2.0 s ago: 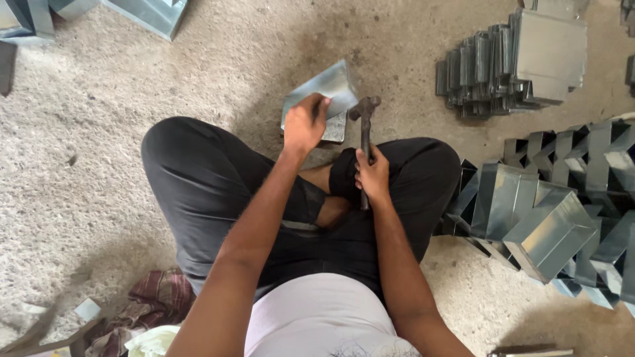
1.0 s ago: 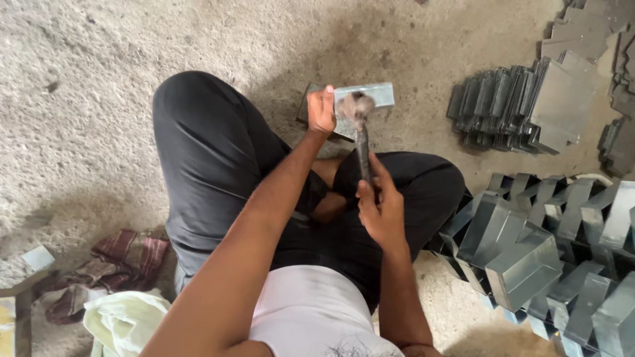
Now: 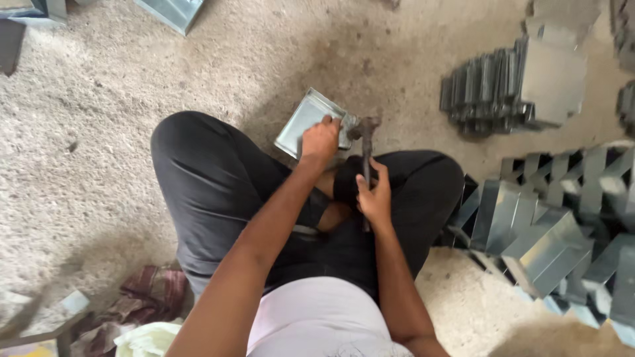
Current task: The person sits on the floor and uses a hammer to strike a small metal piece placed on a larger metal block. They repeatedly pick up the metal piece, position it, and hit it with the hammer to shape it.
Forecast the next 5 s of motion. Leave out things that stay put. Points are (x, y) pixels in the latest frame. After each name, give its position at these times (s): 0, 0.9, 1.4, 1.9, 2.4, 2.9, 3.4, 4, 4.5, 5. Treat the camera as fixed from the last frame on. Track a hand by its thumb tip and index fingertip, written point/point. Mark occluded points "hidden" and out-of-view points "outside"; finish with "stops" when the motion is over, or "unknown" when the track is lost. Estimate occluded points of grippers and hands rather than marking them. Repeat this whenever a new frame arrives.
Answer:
ball-peen hammer: (367, 159) (383, 160) (379, 155) (363, 138) (324, 134) (318, 149) (346, 155) (364, 154) (374, 160) (480, 180)
shallow sheet-metal tray: (310, 125) (295, 78) (298, 99) (298, 102) (304, 102) (302, 102) (300, 98) (271, 84) hidden hidden
left hand: (339, 127)/(336, 123) (263, 76)/(258, 59) (294, 125)/(278, 99) (291, 99)/(292, 90) (295, 100)/(296, 89) (298, 96)/(298, 83) (304, 109)/(288, 98) (266, 86)/(248, 81) outside (309, 101)/(308, 90)
right hand: (359, 174)/(372, 157) (356, 173)/(368, 159) (357, 171)/(370, 156) (351, 159)/(363, 141) (328, 152)/(326, 161) (322, 155)/(326, 162) (339, 152)/(333, 167) (347, 151)/(341, 166) (342, 161)/(350, 156) (419, 194)/(420, 187)

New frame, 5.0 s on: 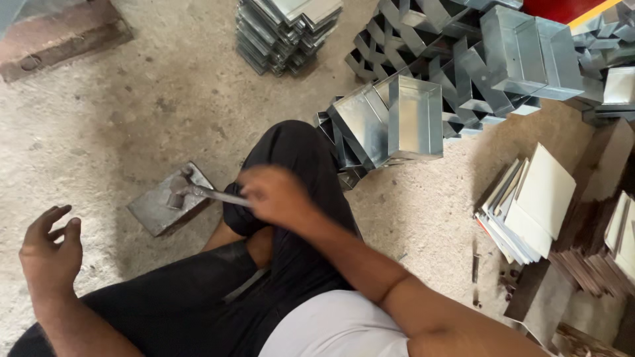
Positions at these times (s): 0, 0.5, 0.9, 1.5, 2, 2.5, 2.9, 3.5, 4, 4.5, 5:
ball-peen hammer: (210, 193) (155, 266) (155, 266) (188, 220) (92, 228) (82, 239) (156, 229) (113, 210) (79, 225) (128, 214) (141, 252)
shallow sheet-metal tray: (415, 117) (377, 107) (177, 227) (143, 206) (163, 209) (161, 205) (158, 208) (132, 199) (133, 199) (134, 200) (132, 193)
left hand: (75, 217)/(64, 207) (101, 205)/(101, 198) (92, 226)/(134, 208) (102, 206)/(89, 197) (128, 202)/(134, 182) (128, 198)/(137, 179) (121, 196)/(128, 177) (119, 195)/(115, 191) (119, 195)/(114, 191) (117, 194)/(112, 192) (115, 197)/(98, 190)
right hand: (249, 194)/(243, 189) (364, 121)/(364, 109) (191, 217)/(174, 225) (197, 209)/(191, 193) (170, 205)/(150, 184) (178, 203)/(135, 194) (203, 204)/(172, 191) (183, 200)/(195, 158) (169, 201)/(145, 176) (189, 195)/(160, 176) (190, 225)/(174, 189)

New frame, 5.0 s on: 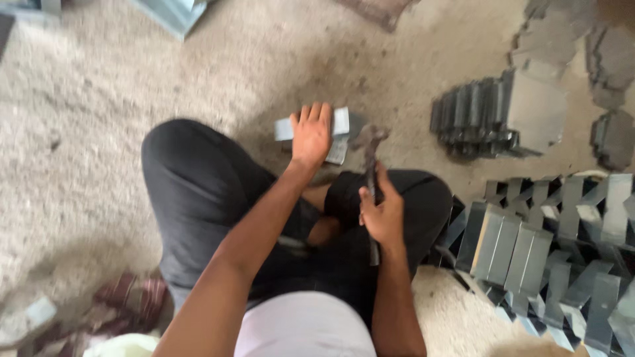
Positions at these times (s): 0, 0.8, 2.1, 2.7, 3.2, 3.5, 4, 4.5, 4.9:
ball-peen hammer: (371, 178) (357, 147) (356, 173) (405, 174) (363, 213) (475, 220) (383, 170) (402, 161) (375, 156)
shallow sheet-metal tray: (312, 127) (348, 123) (296, 136) (306, 138) (313, 133) (344, 122) (343, 121) stops
left hand: (323, 123)/(324, 111) (329, 135)/(325, 117) (321, 152)/(322, 138) (339, 135)/(324, 135) (331, 108)/(321, 125) (316, 112)/(316, 131) stops
right hand: (361, 188)/(376, 159) (346, 166)/(364, 133) (348, 178)/(360, 159) (390, 198)/(411, 175) (353, 217)/(370, 192) (430, 249)/(485, 240) (375, 200)/(393, 173) (382, 192)/(406, 166) (367, 183)/(381, 158)

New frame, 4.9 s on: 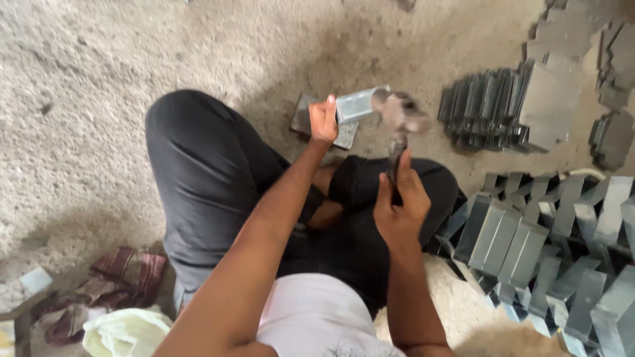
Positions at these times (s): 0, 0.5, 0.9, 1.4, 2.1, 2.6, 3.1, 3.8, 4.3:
ball-peen hammer: (397, 149) (390, 172) (369, 160) (365, 152) (357, 155) (357, 155) (363, 152) (381, 140) (362, 161)
shallow sheet-metal tray: (358, 105) (317, 99) (308, 130) (307, 134) (308, 125) (307, 126) (312, 103) (312, 138) (317, 119)
left hand: (331, 101)/(330, 120) (341, 110)/(336, 110) (339, 140)/(338, 92) (330, 147)/(337, 99) (295, 112)/(289, 104) (291, 122)/(287, 104) (324, 111)/(350, 101) (321, 120)/(333, 111) (328, 109)/(349, 99)
right hand: (384, 176)/(404, 152) (376, 186)/(395, 164) (362, 166)/(381, 146) (356, 160)/(372, 142) (349, 163)/(364, 144) (352, 159)/(365, 142) (356, 158)/(369, 142) (372, 157)/(386, 136) (355, 164)/(368, 148)

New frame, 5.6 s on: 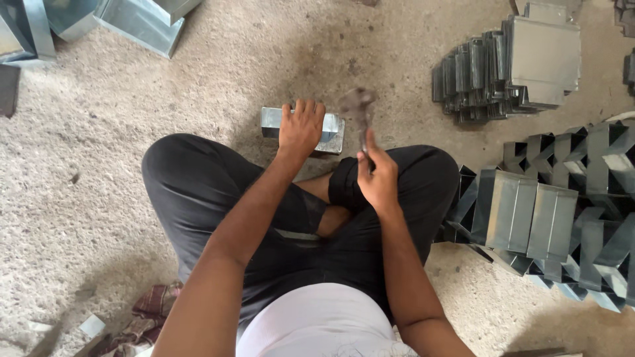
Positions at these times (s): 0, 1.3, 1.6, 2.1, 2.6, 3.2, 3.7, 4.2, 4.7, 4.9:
ball-peen hammer: (363, 134) (428, 145) (367, 164) (408, 182) (351, 158) (360, 144) (353, 141) (368, 155) (353, 163) (351, 156)
shallow sheet-metal tray: (299, 124) (304, 126) (304, 133) (333, 114) (333, 116) (336, 110) (333, 112) (290, 120) (295, 132) (302, 144)
left hand: (317, 118)/(316, 116) (330, 114)/(314, 127) (330, 116)/(311, 129) (308, 118)/(306, 111) (310, 115)/(306, 110) (311, 117)/(308, 111) (314, 118)/(313, 116) (315, 123)/(313, 121) (326, 143)/(321, 96) (329, 140)/(314, 100)
right hand: (361, 154)/(372, 129) (397, 180)/(428, 159) (358, 186)/(370, 162) (395, 215)/(412, 194) (350, 190)/(356, 161) (363, 188)/(368, 161) (353, 181)/(356, 157) (360, 186)/(374, 162) (346, 175)/(358, 155) (346, 172)/(357, 150)

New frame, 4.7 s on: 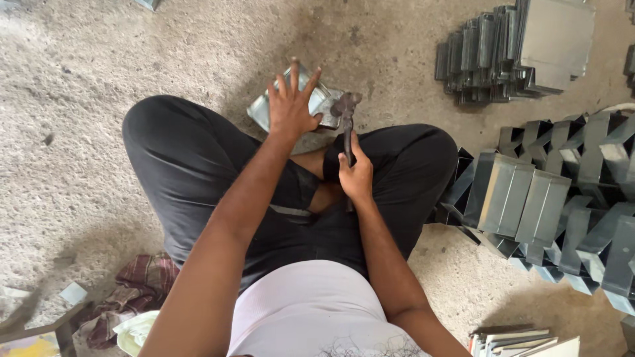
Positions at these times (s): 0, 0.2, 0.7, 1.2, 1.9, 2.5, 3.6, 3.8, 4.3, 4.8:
ball-peen hammer: (347, 139) (346, 132) (393, 99) (354, 110) (354, 126) (339, 118) (364, 126) (364, 136) (349, 132) (361, 125)
shallow sheet-metal tray: (288, 102) (294, 116) (289, 109) (291, 110) (292, 114) (276, 96) (308, 97) (316, 108) (290, 99) (279, 94)
left hand: (320, 116)/(317, 65) (323, 113)/(309, 69) (283, 89)/(280, 57) (283, 87)/(281, 60) (318, 109)/(305, 94) (296, 79)/(285, 88) (329, 79)/(318, 84) (332, 92)/(320, 87) (315, 90)/(297, 90) (306, 74)/(289, 86)
right hand: (339, 152)/(353, 131) (339, 148)/(352, 126) (382, 146)/(401, 120) (351, 132)/(360, 109) (345, 139)/(356, 118) (331, 127)/(348, 110) (355, 126)/(366, 113) (356, 137)/(365, 127) (334, 141)/(354, 121) (349, 138)/(369, 105)

